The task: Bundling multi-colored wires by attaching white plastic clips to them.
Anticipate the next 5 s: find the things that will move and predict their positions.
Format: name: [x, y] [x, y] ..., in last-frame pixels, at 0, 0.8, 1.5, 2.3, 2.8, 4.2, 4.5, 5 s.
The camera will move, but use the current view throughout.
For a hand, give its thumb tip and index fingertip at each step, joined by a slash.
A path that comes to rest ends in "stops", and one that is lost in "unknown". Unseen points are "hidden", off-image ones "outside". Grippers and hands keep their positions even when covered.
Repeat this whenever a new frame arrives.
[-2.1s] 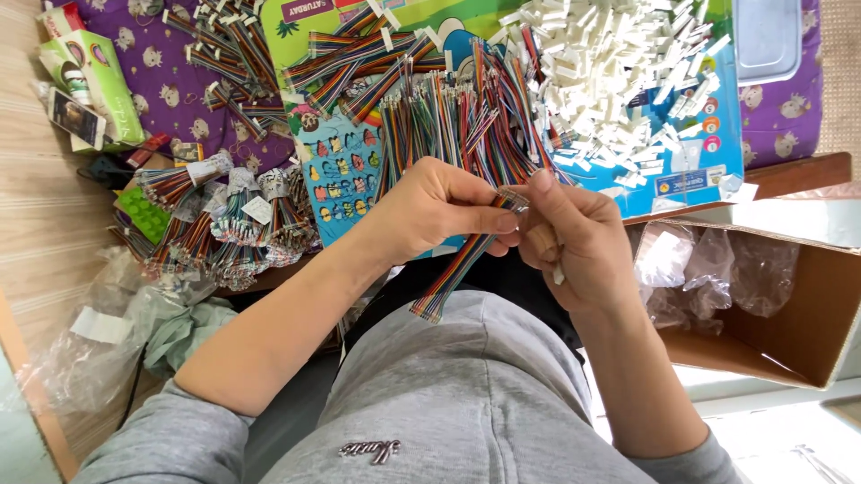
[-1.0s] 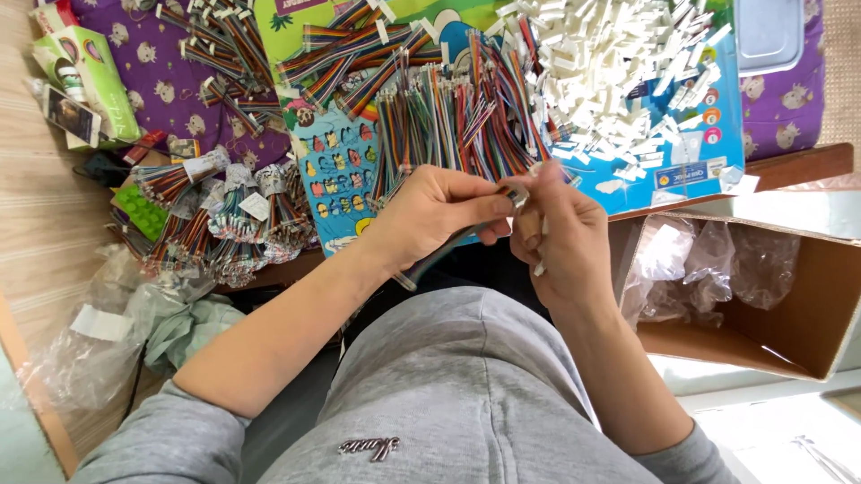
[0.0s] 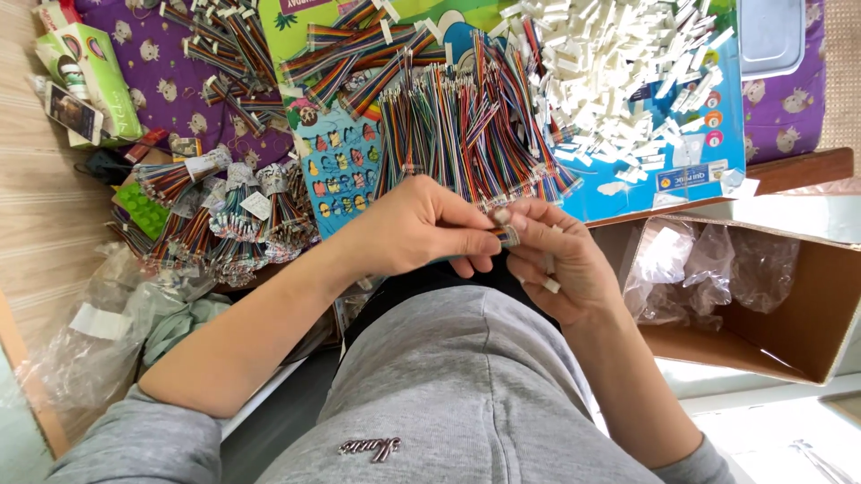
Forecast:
rainbow ribbon cable: [437, 250] [416, 239] [411, 244] [410, 251] [409, 246] [447, 233] [456, 220] [457, 218]
handful of white plastic clips: [552, 273] [556, 277] [556, 281] [554, 274] [541, 249] [539, 240] [546, 240] [538, 239]
white plastic clip: [502, 216] [498, 240] [496, 243] [493, 239] [491, 230] [492, 228] [498, 224] [489, 222]
left hand: [499, 250]/[502, 250] [475, 253]/[476, 254] [471, 255]/[477, 259] [476, 253]/[481, 259] [478, 241]/[487, 254] [470, 224]/[480, 245] [478, 232]/[476, 254] [477, 231]/[476, 254]
right hand: [509, 220]/[507, 210] [511, 247]/[499, 227] [503, 248]/[496, 231] [499, 242]/[492, 232] [489, 235]/[494, 223] [489, 235]/[494, 223] [496, 229]/[502, 220] [487, 228]/[491, 220]

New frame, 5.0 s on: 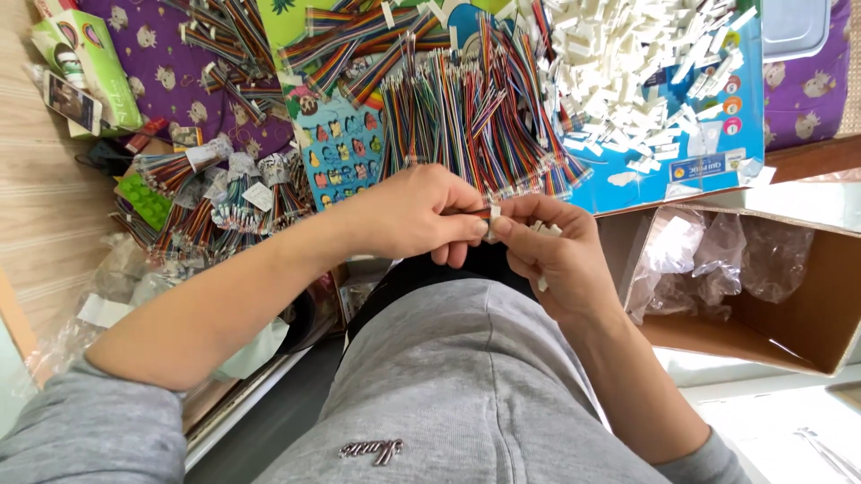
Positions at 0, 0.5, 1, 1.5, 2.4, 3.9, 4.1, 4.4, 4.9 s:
rainbow ribbon cable: [460, 215] [393, 24] [367, 30] stops
rainbow ribbon cable: hidden hidden [451, 137] [510, 141] [459, 214] [456, 254] stops
handful of white plastic clips: [545, 235] [526, 214] [511, 197] [519, 255] hidden [555, 242] [554, 249] stops
white plastic clip: [494, 219] [436, 12] [428, 13] stops
left hand: [481, 227]/[480, 251] [390, 29]/[394, 26] [455, 171]/[452, 174] [492, 164]/[494, 167] [498, 141]/[503, 160] [509, 215]/[509, 220] stops
right hand: [491, 223]/[495, 215] [498, 198]/[486, 215] [472, 180]/[483, 173] [496, 198]/[494, 235] [522, 192]/[518, 228] [521, 161]/[517, 189] [526, 158]/[518, 188] [521, 163]/[513, 178] [515, 165]/[504, 174]

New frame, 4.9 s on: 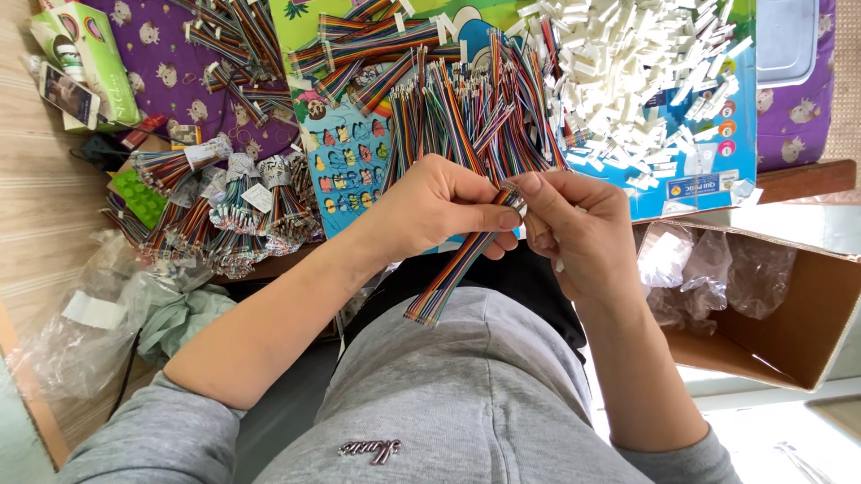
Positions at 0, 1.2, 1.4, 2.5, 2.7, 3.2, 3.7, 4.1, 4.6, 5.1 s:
rainbow ribbon cable: [460, 261] [452, 250] [452, 245] [449, 253] [449, 252] [429, 251] [425, 246] stops
handful of white plastic clips: [557, 261] [541, 259] [547, 247] [547, 261] [553, 273] [566, 273] [566, 280] stops
white plastic clip: hidden hidden hidden [513, 213] [518, 214] [520, 238] [514, 240] stops
left hand: [519, 229]/[518, 229] [525, 201]/[529, 206] [516, 204]/[519, 208] [513, 240]/[513, 242] [512, 238]/[514, 240] [499, 253]/[498, 254] [489, 248]/[494, 253] stops
right hand: [527, 178]/[515, 186] [526, 167]/[509, 168] [545, 165]/[508, 172] [521, 215]/[514, 196] [517, 237]/[507, 214] [528, 242]/[517, 224] [522, 246]/[508, 230] [523, 255]/[517, 235] [519, 251]/[510, 232] [515, 247]/[508, 231]

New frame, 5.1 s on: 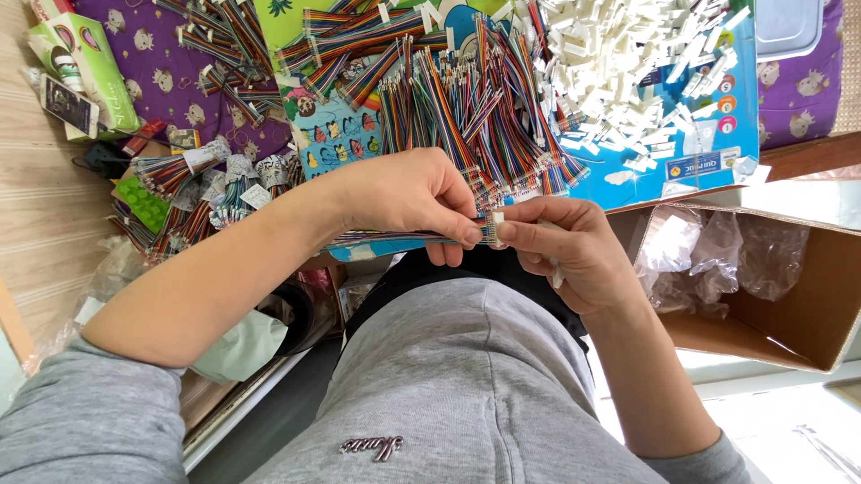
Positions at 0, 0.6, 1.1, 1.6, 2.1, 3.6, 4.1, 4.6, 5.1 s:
rainbow ribbon cable: [408, 237] [410, 236] [413, 248] [460, 229] [468, 211] [353, 39] stops
rainbow ribbon cable: hidden hidden hidden hidden hidden [486, 114] [501, 122] [475, 229] [464, 248]
handful of white plastic clips: [554, 270] [559, 270] [551, 238] [545, 235] [545, 228] [519, 242] [542, 240] [567, 238] [561, 239]
white plastic clip: [498, 229] [502, 226] [500, 222] [496, 220] [501, 207] [407, 22] stops
left hand: [475, 240]/[480, 247] [476, 238]/[484, 246] [487, 231]/[493, 251] [481, 222]/[480, 244] [486, 219]/[479, 235] [494, 156]/[501, 176] [511, 187]/[520, 190] [527, 199]/[528, 201] [517, 220]/[521, 219]
right hand: [506, 235]/[500, 219] [509, 232]/[504, 217] [503, 227]/[506, 216] [495, 223]/[497, 210] [499, 212]/[504, 205] [499, 191]/[487, 213] [489, 213]/[482, 220] [548, 150]/[535, 188] [531, 155]/[521, 186]

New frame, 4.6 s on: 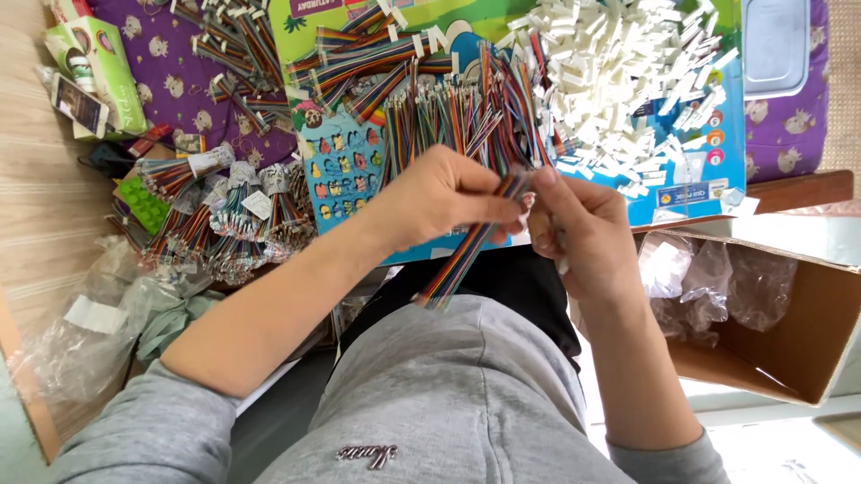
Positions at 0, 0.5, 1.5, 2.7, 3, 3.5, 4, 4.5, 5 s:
rainbow ribbon cable: [471, 242] [459, 260] [451, 239] [434, 268] [416, 265] [408, 248] [407, 244] [411, 244] [414, 249]
handful of white plastic clips: [560, 255] [554, 256] [551, 234] [553, 283] [548, 282] [553, 280] [553, 285] stops
left hand: [522, 216]/[523, 217] [512, 235]/[515, 234] [508, 208]/[511, 210] [498, 268]/[501, 268] [481, 269]/[487, 269] [474, 257]/[477, 259] [470, 258]/[476, 262] stops
right hand: [544, 170]/[530, 206] [528, 174]/[517, 204] [551, 164]/[511, 167] [505, 243]/[501, 235] [503, 255]/[494, 242] [511, 250]/[500, 235] [504, 253]/[496, 237] [506, 252]/[500, 230] [511, 254]/[506, 238]

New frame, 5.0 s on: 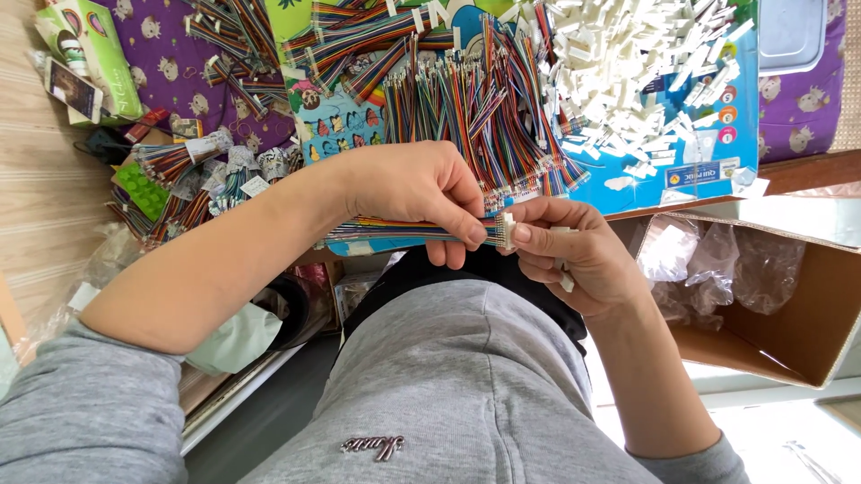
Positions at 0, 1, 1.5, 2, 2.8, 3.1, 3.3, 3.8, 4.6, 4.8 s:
rainbow ribbon cable: [414, 231] [452, 222] [445, 227] [419, 228] [461, 206] [460, 196] [392, 91] outside stops
rainbow ribbon cable: hidden hidden hidden hidden hidden hidden hidden [453, 125] [500, 120] [472, 138]
handful of white plastic clips: [562, 272] [543, 238] [538, 233] [557, 269] [554, 233] [544, 228] [531, 214] [503, 186] [526, 231] hidden
white plastic clip: [507, 230] [493, 215] [484, 221] [504, 223] [504, 204] [494, 194] [469, 129] outside stops
left hand: [478, 243]/[483, 249] [465, 228]/[473, 248] [470, 223]/[471, 247] [476, 203]/[483, 229] [485, 217]/[478, 243] [482, 206]/[470, 231] [448, 130]/[447, 141] [455, 165]/[443, 175] [509, 205]/[513, 210] [490, 150]/[498, 157]
right hand: [515, 236]/[509, 220] [488, 222]/[492, 212] [485, 229]/[487, 217] [505, 224]/[502, 215] [505, 212]/[510, 202] [496, 199]/[500, 192] [499, 168]/[500, 201] [475, 170]/[483, 171] [480, 212]/[473, 227] [472, 232]/[465, 245]

